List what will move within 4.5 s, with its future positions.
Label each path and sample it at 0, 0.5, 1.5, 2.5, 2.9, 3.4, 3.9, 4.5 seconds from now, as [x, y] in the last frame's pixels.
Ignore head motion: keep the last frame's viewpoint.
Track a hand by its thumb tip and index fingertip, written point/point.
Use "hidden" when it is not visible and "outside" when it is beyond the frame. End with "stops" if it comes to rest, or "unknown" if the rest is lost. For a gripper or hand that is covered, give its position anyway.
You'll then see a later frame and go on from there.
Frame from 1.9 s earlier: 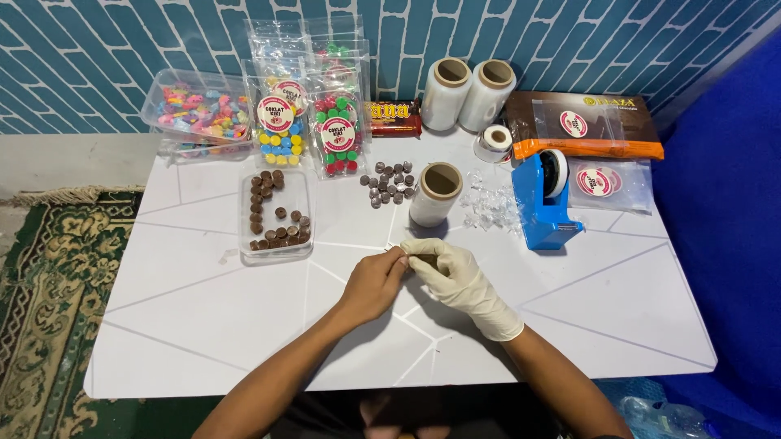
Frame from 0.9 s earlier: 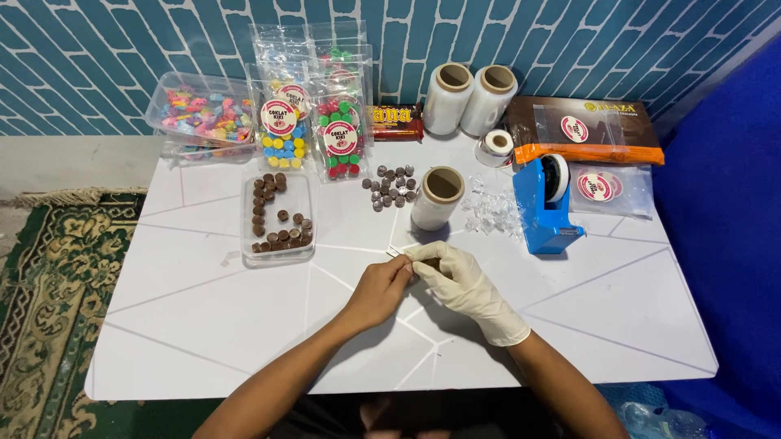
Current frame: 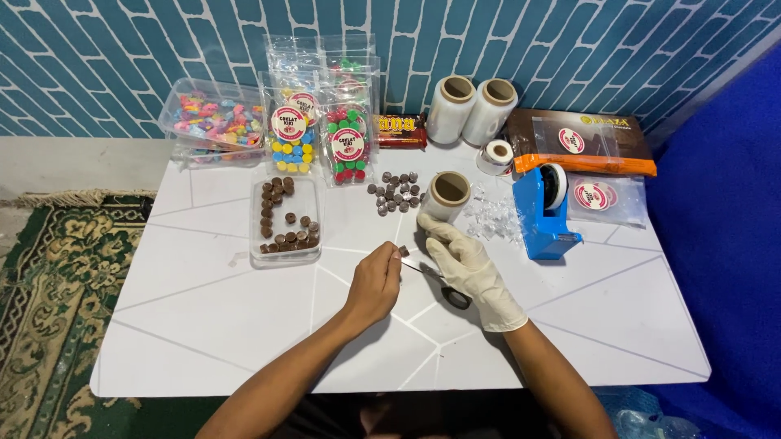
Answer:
left hand: [397, 252]/[397, 262] [405, 255]/[404, 259] [410, 263]/[411, 277] [414, 263]/[415, 276] [412, 264]/[412, 276] [409, 263]/[408, 277] [407, 263]/[406, 276] [398, 243]/[404, 256]
right hand: [430, 244]/[423, 220] [429, 250]/[419, 244] [422, 271]/[419, 243] [421, 267]/[418, 245] [424, 269]/[416, 254] [423, 266]/[413, 248] [421, 265]/[412, 250] [452, 293]/[450, 273]

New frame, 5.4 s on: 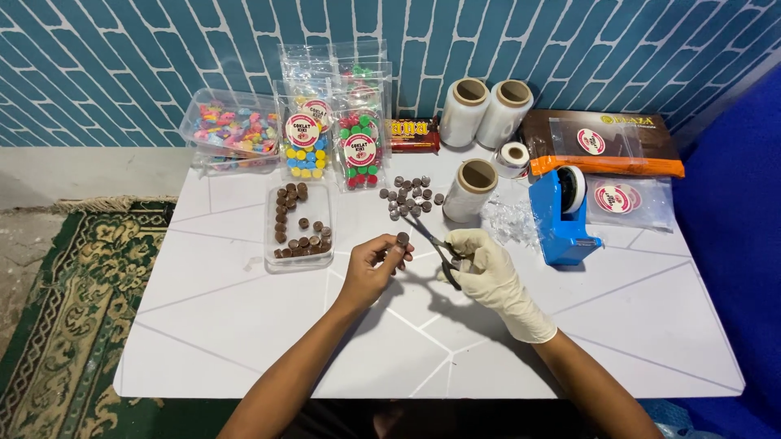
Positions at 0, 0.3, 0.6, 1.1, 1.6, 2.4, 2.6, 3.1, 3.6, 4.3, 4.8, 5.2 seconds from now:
black-handled scissors: [439, 248] [432, 265] [429, 272] [429, 273] [425, 268] [426, 270] [425, 271] [449, 260] [450, 259] [445, 252] [443, 254] [438, 250]
scrap of clear plastic film: hidden hidden hidden hidden hidden hidden hidden hidden [401, 254] [400, 244] [412, 251] [433, 272]
left hand: [402, 246]/[411, 250] [398, 244]/[403, 251] [400, 250]/[400, 256] [406, 251]/[402, 251] [397, 239]/[402, 250] [397, 239]/[405, 249] [394, 239]/[403, 246] [408, 245]/[400, 252] [406, 255]/[408, 246] [398, 241]/[398, 246] [413, 249]/[407, 243] [436, 275]/[432, 265]
right hand: [445, 273]/[451, 240] [444, 300]/[441, 265] [439, 298]/[438, 274] [437, 294]/[439, 277] [439, 281]/[437, 281] [438, 280]/[442, 284] [436, 279]/[441, 284] [456, 280]/[464, 269] [466, 278]/[468, 274] [462, 264]/[472, 271] [459, 281]/[458, 262] [446, 270]/[443, 271]

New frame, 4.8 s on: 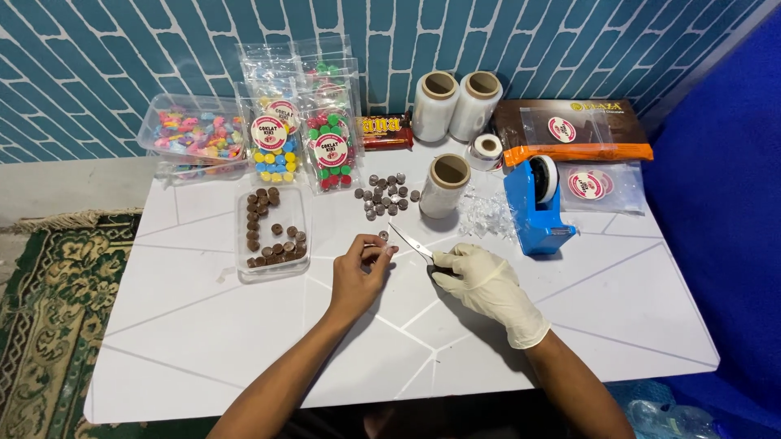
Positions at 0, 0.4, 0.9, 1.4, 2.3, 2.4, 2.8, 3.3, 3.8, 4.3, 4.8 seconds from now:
small round chocolate in clear wrap: [383, 235] [383, 235] [383, 235] [380, 236] [383, 236] [381, 237] [384, 237] [383, 238] [400, 248] [394, 245] [394, 244]
scrap of clear plastic film: [387, 251] [409, 271] [518, 187] hidden hidden hidden hidden hidden hidden hidden hidden
small strip of clear tape: hidden hidden hidden hidden hidden hidden [568, 235] [530, 259] [437, 259] [396, 239] [394, 241]
left hand: [388, 250]/[381, 243] [412, 274]/[408, 265] [387, 245]/[376, 223] [383, 243]/[379, 230] [383, 244]/[378, 231] [383, 245]/[378, 231] [384, 246]/[379, 232] [384, 245]/[380, 231] [397, 258]/[397, 243] [390, 252]/[394, 240] [391, 251]/[394, 241]
right hand: [436, 279]/[434, 260] [422, 269]/[420, 270] [526, 190]/[533, 179] [575, 199]/[579, 201] [565, 218]/[557, 220] [569, 214]/[564, 218] [579, 236]/[582, 251] [546, 261]/[536, 258] [448, 262]/[445, 263] [408, 243]/[402, 242] [405, 246]/[398, 243]

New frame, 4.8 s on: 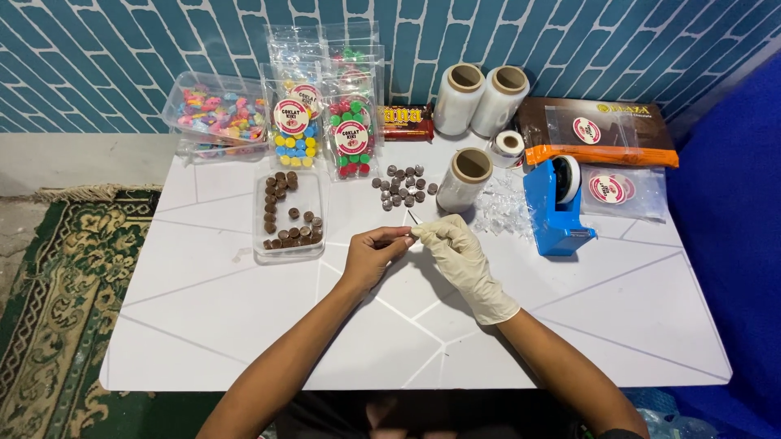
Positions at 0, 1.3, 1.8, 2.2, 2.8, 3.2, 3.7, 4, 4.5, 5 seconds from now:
small round chocolate in clear wrap: [412, 235] [414, 241] [416, 241] [414, 243] [422, 248] stops
left hand: [409, 242]/[411, 232] [414, 248]/[413, 234] [412, 248]/[413, 236] [412, 248]/[415, 235] [419, 256]/[418, 246] stops
right hand: [423, 238]/[417, 234] [423, 241]/[416, 234] [427, 240]/[419, 235] [439, 235]/[433, 217] [434, 238]/[431, 219] [436, 238]/[431, 221] [436, 237]/[432, 225] [438, 237]/[435, 226] [440, 238]/[436, 229] [439, 240]/[439, 232]

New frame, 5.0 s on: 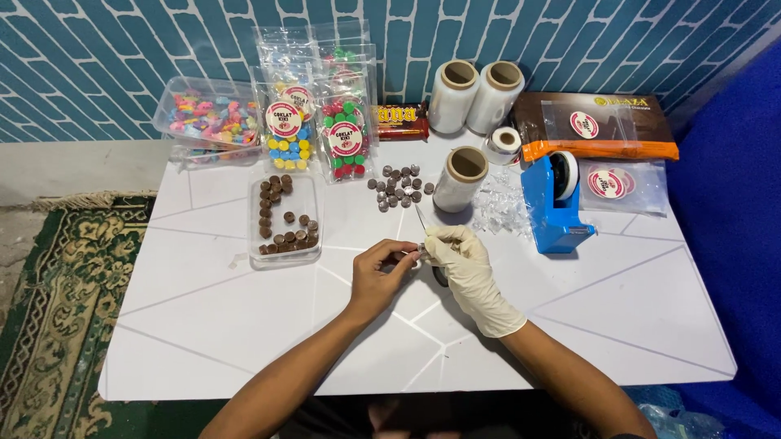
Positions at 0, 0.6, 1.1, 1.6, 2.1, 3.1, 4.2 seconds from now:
left hand: [415, 255]/[415, 247] [413, 256]/[417, 249] [413, 255]/[414, 248] [411, 255]/[410, 246] [409, 251]/[412, 243] [415, 258]/[421, 248] [377, 235]/[380, 226]

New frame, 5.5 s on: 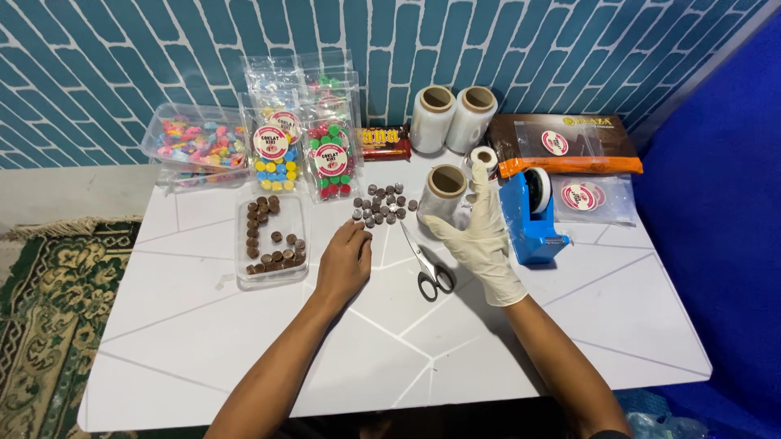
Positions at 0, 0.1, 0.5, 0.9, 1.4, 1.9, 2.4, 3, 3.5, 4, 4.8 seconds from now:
roll of clear plastic film: [442, 195] [441, 198] [448, 167] stops
empty clear pouch with round label: [591, 199] [591, 199] [591, 199] [591, 199] [593, 200] [596, 203] [614, 151] [392, 268] [383, 241] [389, 230] [375, 230]
left hand: [367, 243]/[367, 237] [368, 246]/[369, 240] [371, 249]/[371, 241] [373, 253]/[373, 246] [378, 247]/[378, 239] [377, 246]/[377, 240] [378, 249]/[377, 237] [385, 258]/[398, 254] [371, 250]/[358, 231] [408, 282]/[402, 261] [391, 266]/[388, 263]
right hand: [432, 226]/[482, 168] [432, 214]/[473, 157] [441, 181]/[474, 131] [448, 190]/[491, 140] [603, 180]/[631, 183] [613, 204]/[649, 188] [646, 167]/[662, 155] [422, 239]/[430, 197] [419, 253]/[410, 236] [420, 246]/[413, 228] [399, 270]/[393, 242]

